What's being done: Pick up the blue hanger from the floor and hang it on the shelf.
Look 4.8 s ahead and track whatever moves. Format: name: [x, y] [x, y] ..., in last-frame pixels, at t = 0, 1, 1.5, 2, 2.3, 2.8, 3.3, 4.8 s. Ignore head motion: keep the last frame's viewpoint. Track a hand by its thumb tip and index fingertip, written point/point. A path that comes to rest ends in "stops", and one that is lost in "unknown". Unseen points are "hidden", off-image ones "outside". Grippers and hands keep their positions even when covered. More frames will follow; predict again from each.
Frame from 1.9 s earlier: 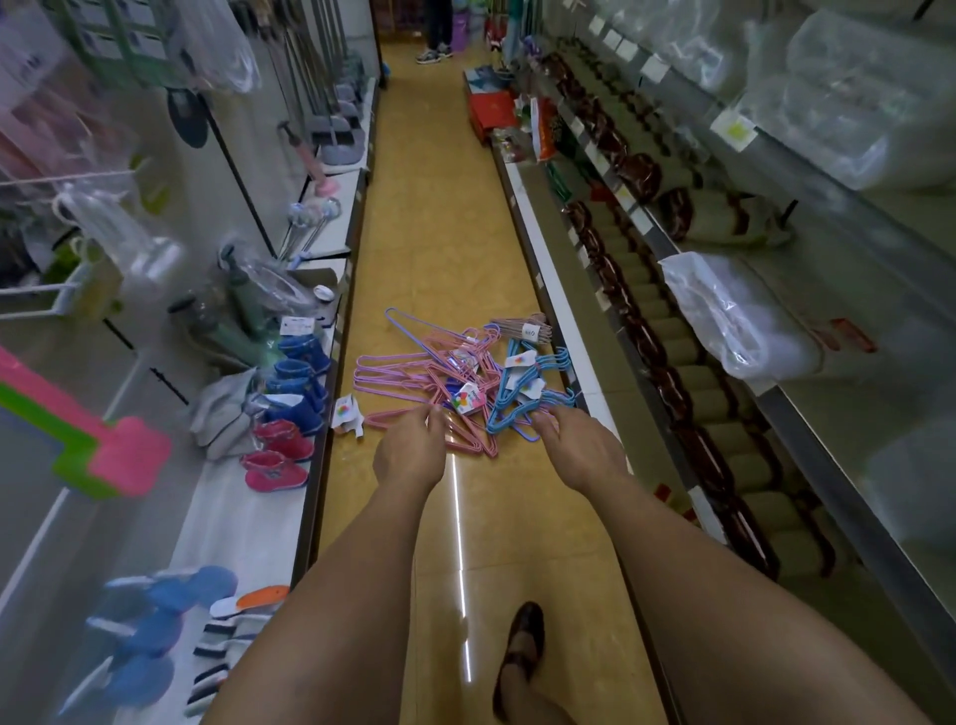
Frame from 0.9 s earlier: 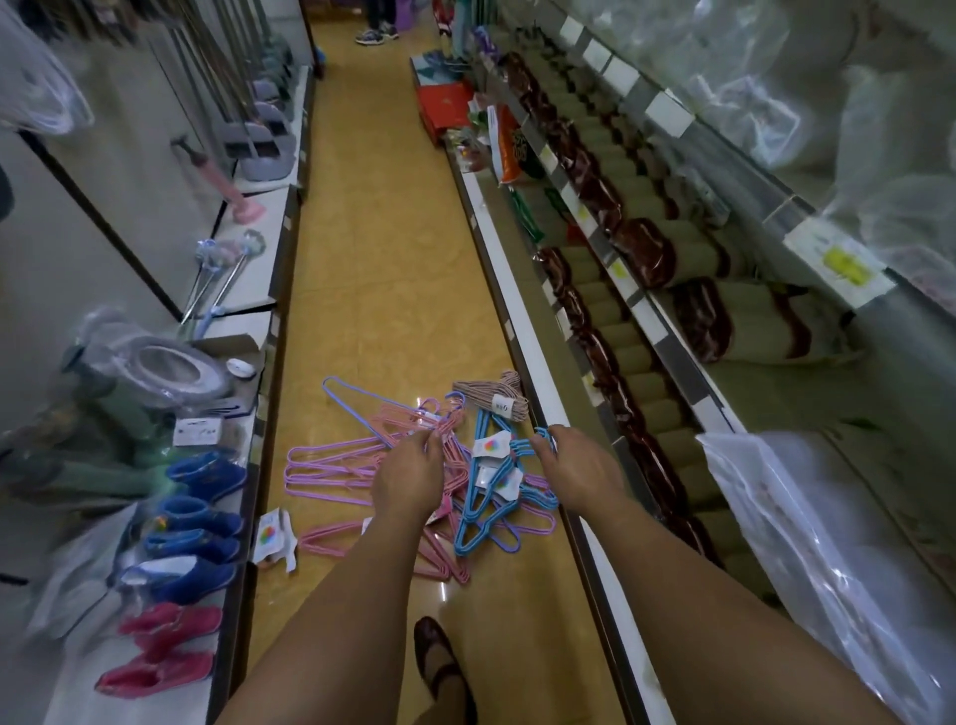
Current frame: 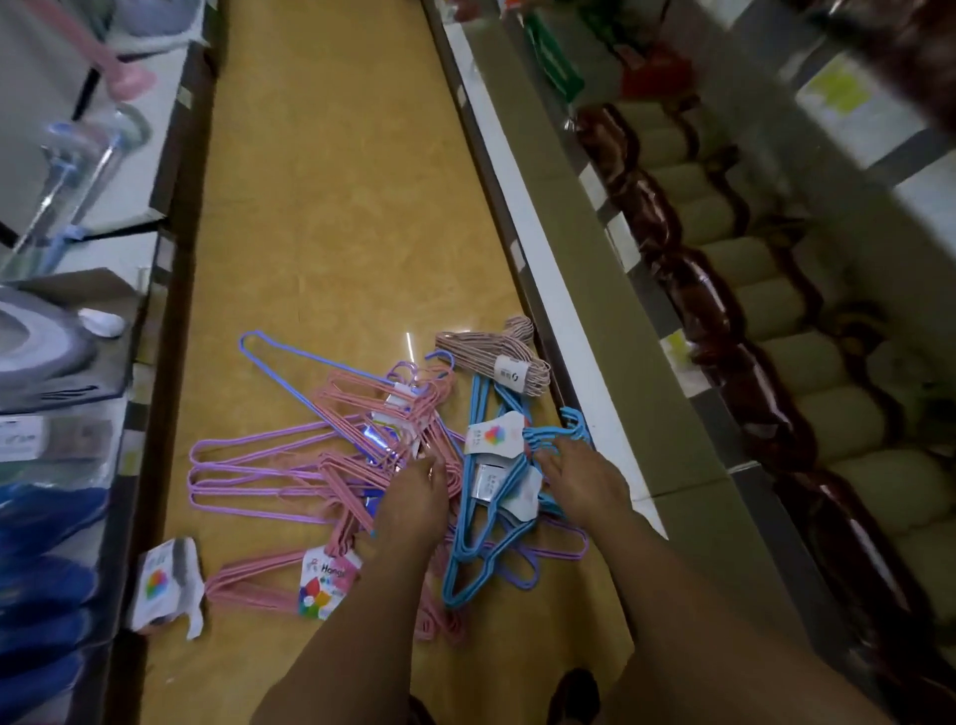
bundle of blue hangers: [494, 437] [497, 436] [494, 430] [492, 433] [490, 441] [469, 434] [314, 356] hidden
left hand: [439, 455]/[432, 454] [471, 494]/[461, 482] [467, 506]/[465, 490] [480, 492]/[466, 490] [471, 503]/[466, 502] [438, 469]/[435, 491] [175, 387]/[123, 306] unknown
right hand: [539, 446]/[551, 447] [511, 459]/[521, 470] [506, 455]/[506, 467] [492, 462]/[499, 460] [490, 472]/[519, 474] [480, 434]/[532, 433] [396, 294]/[366, 249] unknown

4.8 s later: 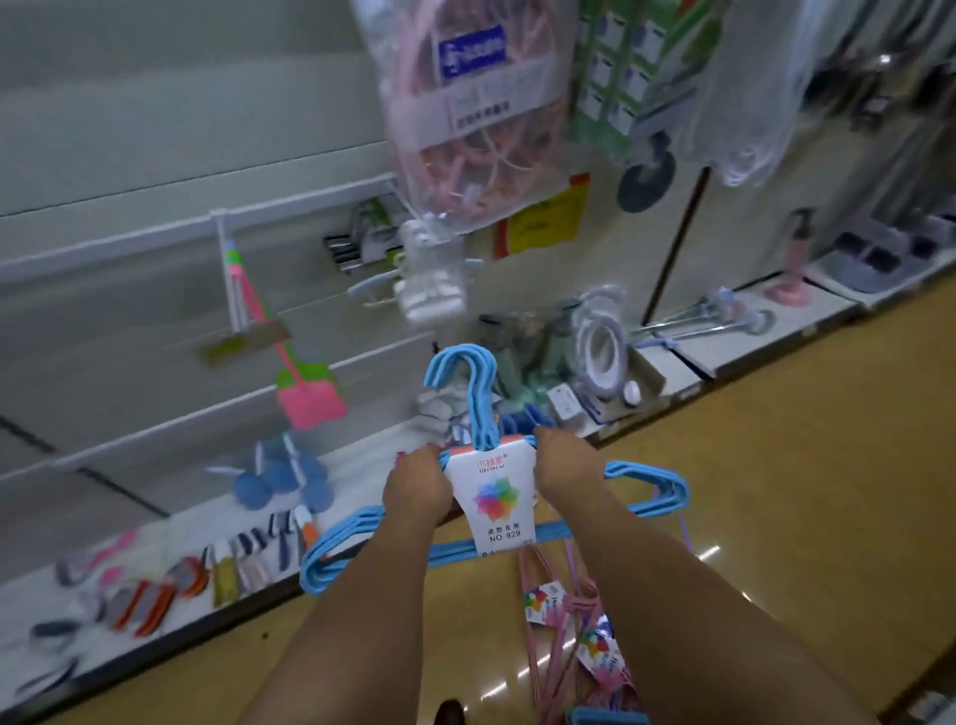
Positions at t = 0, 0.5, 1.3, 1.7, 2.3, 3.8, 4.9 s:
bundle of blue hangers: [493, 493] [275, 574] outside outside outside outside outside
left hand: [435, 477]/[448, 457] [177, 587]/[202, 538] outside outside outside outside outside
right hand: [548, 447]/[541, 437] [321, 505]/[314, 496] outside outside outside outside outside

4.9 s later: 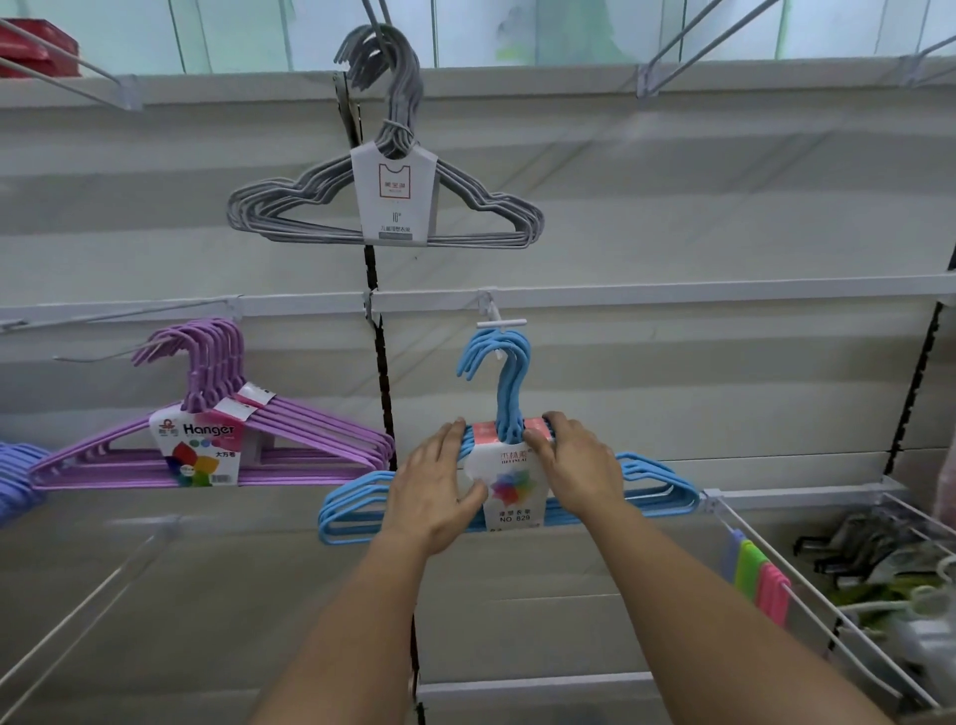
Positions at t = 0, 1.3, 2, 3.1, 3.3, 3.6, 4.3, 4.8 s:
left hand: [482, 470]/[457, 411] [479, 446]/[444, 413] [516, 565]/[492, 535] outside unknown
right hand: [528, 425]/[545, 419] [542, 452]/[563, 425] [601, 595]/[625, 570] unknown

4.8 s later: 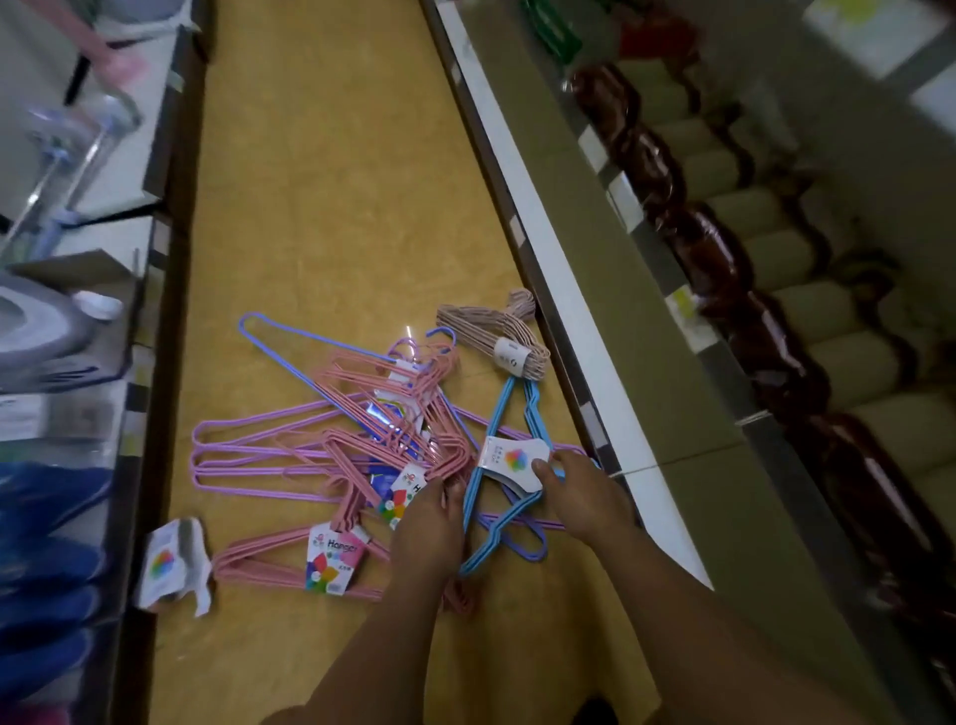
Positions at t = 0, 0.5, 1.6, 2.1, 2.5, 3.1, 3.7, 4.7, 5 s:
bundle of blue hangers: [514, 460] [514, 460] [504, 455] [527, 439] [511, 440] [377, 432] outside hidden hidden
left hand: [454, 483]/[446, 480] [472, 497]/[460, 493] [461, 505]/[453, 513] [465, 465]/[459, 455] [467, 447]/[450, 416] [243, 438]/[235, 370] unknown
right hand: [535, 455]/[548, 456] [516, 486]/[528, 481] [495, 478]/[497, 483] [526, 465]/[549, 463] [527, 444]/[542, 420] [424, 354]/[380, 319] unknown

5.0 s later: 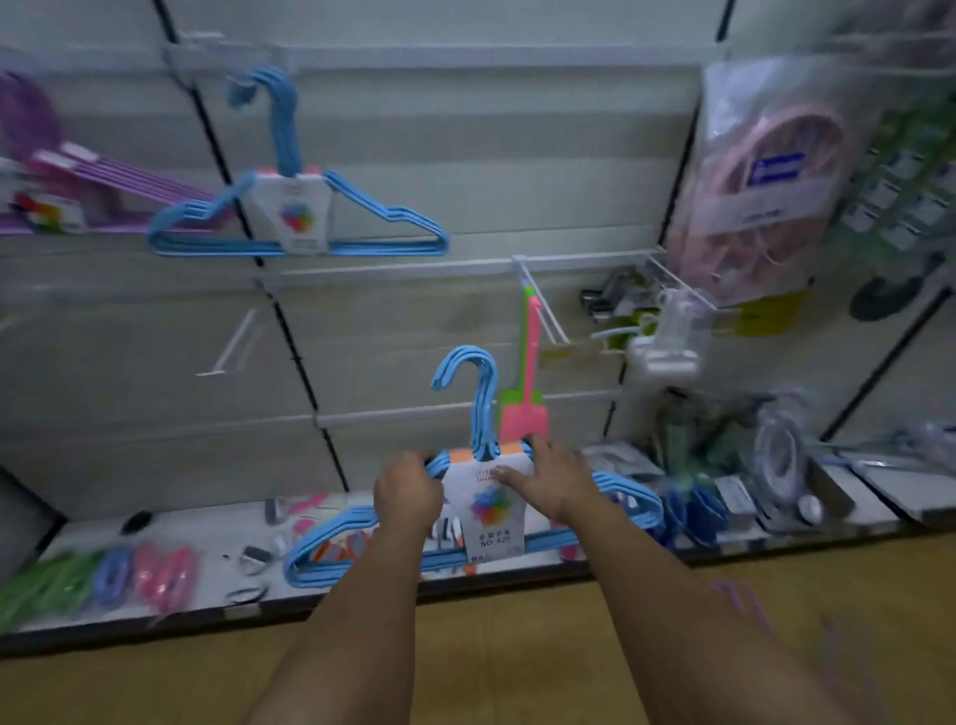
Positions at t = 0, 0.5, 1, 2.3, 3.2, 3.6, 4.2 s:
bundle of blue hangers: [490, 502] [330, 416] [328, 306] [299, 232] [312, 234] [314, 233] [306, 234]
left hand: [423, 481]/[440, 463] [251, 388]/[272, 371] [254, 245]/[253, 240] [243, 169]/[239, 168] [260, 187]/[252, 180] [263, 189]/[251, 186] [273, 228]/[231, 205]
right hand: [492, 468]/[523, 442] [328, 371]/[374, 353] [324, 251]/[361, 258] [296, 182]/[331, 184] [313, 180]/[347, 180] [313, 180]/[347, 177] [343, 225]/[371, 198]

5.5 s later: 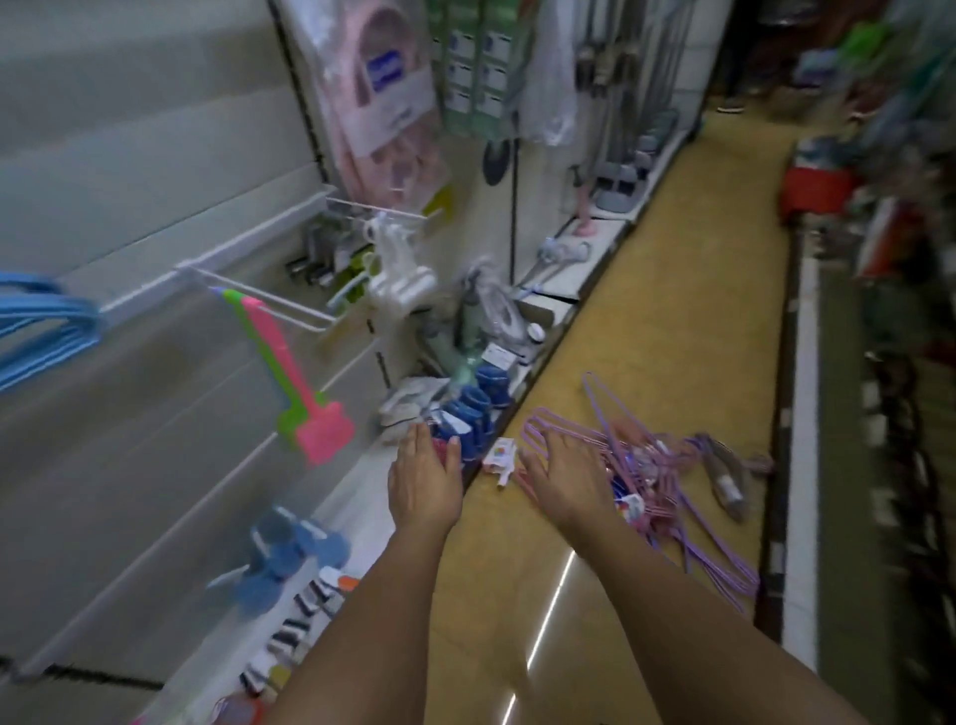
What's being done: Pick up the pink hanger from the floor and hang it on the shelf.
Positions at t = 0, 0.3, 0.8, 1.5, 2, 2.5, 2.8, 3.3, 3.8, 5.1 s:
bundle of pink hangers: [627, 508] [627, 508] [627, 508] [627, 508] [627, 508] [627, 508] [631, 514] [631, 516] [635, 490] [628, 367]
left hand: [448, 436]/[419, 417] [562, 403]/[530, 386] [619, 390]/[592, 381] [620, 413]/[603, 408] [625, 472]/[615, 467] [619, 505]/[615, 496] [613, 520]/[611, 506] [623, 521]/[607, 502] [624, 489]/[614, 466] [597, 349]/[604, 347]
right hand: [521, 444]/[538, 429] [631, 420]/[644, 411] [680, 409]/[693, 412] [676, 418]/[689, 425] [665, 484]/[674, 493] [645, 514]/[655, 520] [637, 522]/[644, 522] [640, 510]/[647, 524] [639, 489]/[650, 493] [648, 367]/[656, 347]

